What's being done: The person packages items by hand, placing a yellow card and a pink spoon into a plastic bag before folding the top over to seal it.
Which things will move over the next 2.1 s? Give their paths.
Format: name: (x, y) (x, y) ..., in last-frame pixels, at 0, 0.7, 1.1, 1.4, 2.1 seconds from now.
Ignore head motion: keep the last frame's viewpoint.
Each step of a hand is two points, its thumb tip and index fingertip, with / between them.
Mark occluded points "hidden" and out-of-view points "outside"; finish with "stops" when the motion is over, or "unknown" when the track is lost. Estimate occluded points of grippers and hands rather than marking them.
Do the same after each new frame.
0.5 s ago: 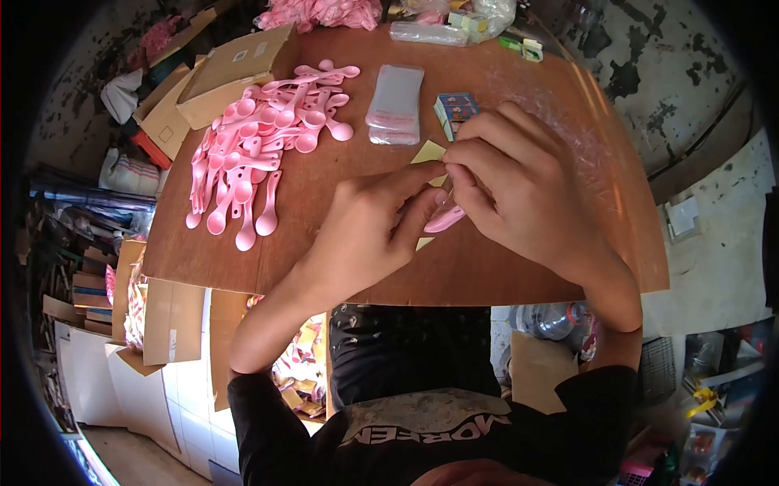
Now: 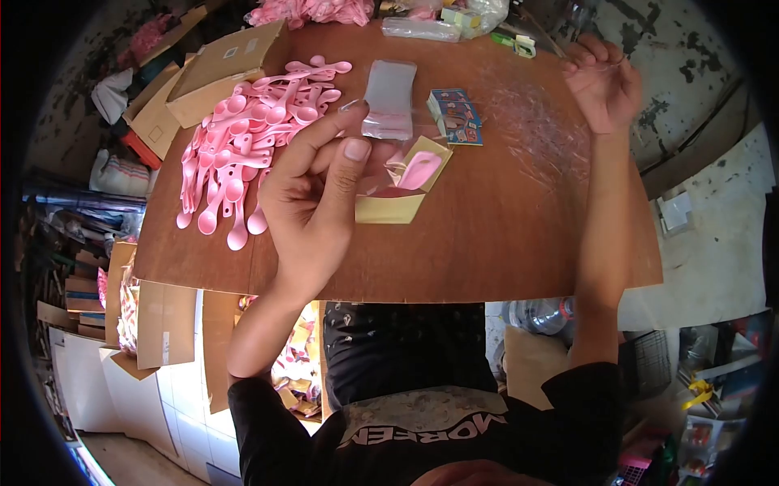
clear plastic bag with yellow card and pink spoon: (396, 182) (397, 175) (432, 162) (421, 178) (412, 216)
left hand: (360, 145)/(358, 111) (374, 127)/(374, 108) (406, 193)/(365, 121) (431, 198)/(416, 154) (383, 181)/(390, 173)
right hand: (613, 52)/(601, 50) (417, 137)/(415, 124) (451, 117)/(453, 117) (449, 106)/(439, 98) (436, 178)/(426, 170)

